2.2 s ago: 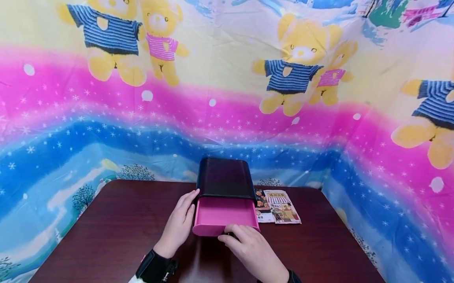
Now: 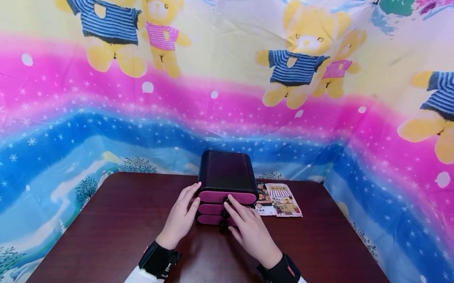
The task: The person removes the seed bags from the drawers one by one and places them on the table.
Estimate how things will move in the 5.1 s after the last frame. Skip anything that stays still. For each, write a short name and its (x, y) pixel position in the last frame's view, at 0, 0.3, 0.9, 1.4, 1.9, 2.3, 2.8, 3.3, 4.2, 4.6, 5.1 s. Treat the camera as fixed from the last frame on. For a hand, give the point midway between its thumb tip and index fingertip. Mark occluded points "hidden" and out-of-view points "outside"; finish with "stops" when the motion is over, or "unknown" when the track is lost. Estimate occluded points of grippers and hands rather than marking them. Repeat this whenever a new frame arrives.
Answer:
pink drawer with black knob: (219, 209) (219, 209) (224, 209) (225, 214) (225, 215) (225, 217) (225, 221) (225, 223) (226, 228) stops
right hand: (226, 217) (225, 222) (224, 225) (223, 226) (224, 226) (222, 232) (221, 243) (222, 244) (224, 257) (223, 264) (229, 242)

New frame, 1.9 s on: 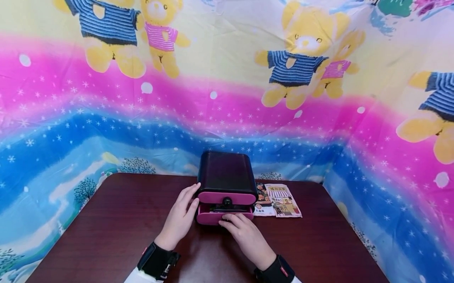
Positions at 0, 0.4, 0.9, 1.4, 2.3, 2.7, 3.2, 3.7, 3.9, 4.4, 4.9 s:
pink drawer with black knob: (224, 215) (225, 217) (224, 222) (224, 224) (225, 229) stops
purple flower seed bag: (230, 210) (230, 210) (230, 210) (230, 210) (230, 210) (230, 210) (230, 210) (230, 223) (229, 223) (226, 223) (225, 223)
right hand: (223, 227) (221, 233) (220, 243) (222, 245) (224, 258) (223, 265) (229, 242) (235, 238) stops

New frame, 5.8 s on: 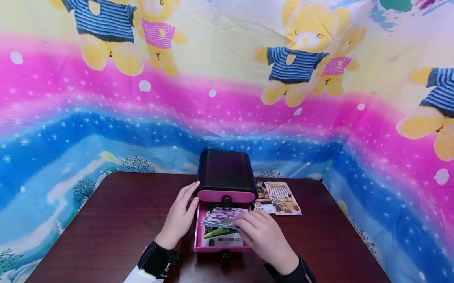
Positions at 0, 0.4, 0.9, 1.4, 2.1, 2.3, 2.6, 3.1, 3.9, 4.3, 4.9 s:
purple flower seed bag: (226, 218) (231, 228) (276, 196) (315, 195) (323, 203) (323, 203) (319, 201) (315, 204) (314, 209) (313, 207) (311, 201)
right hand: (235, 227) (251, 218) (299, 191) (335, 187) (342, 198) (341, 200) (338, 202) (333, 212) (327, 223) (318, 221) (311, 215)

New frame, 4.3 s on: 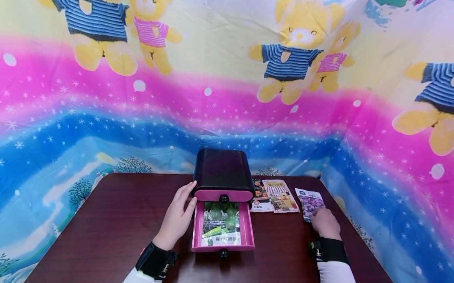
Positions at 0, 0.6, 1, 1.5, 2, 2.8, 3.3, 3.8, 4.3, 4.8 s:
purple flower seed bag: (311, 204) (308, 198) (306, 196) stops
right hand: (315, 218) (309, 212) (305, 211) (304, 212) (298, 203) (244, 222) (235, 231) (234, 236) (232, 231) (239, 218)

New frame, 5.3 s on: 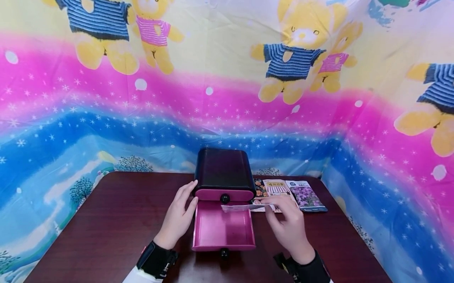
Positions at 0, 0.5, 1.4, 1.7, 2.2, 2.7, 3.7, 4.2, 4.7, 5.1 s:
green gourd seed bag: (248, 208) (284, 192) (270, 208) (271, 221) (270, 230) (270, 235) stops
right hand: (265, 204) (300, 189) (284, 213) (286, 228) (287, 239) (286, 248) (279, 238) (246, 236) (215, 266) (218, 262)

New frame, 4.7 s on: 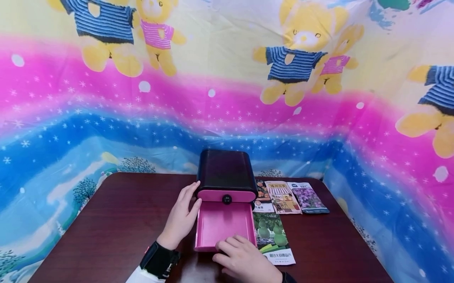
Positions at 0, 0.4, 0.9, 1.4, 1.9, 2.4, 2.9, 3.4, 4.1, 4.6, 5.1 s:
pink drawer with black knob: (226, 226) (226, 227) (226, 224) (226, 221) (226, 219) (225, 213) (225, 208) stops
right hand: (217, 266) (220, 263) (221, 255) (220, 247) (219, 244) (220, 229) (221, 218) (219, 222) (219, 234) (218, 236) (219, 241)

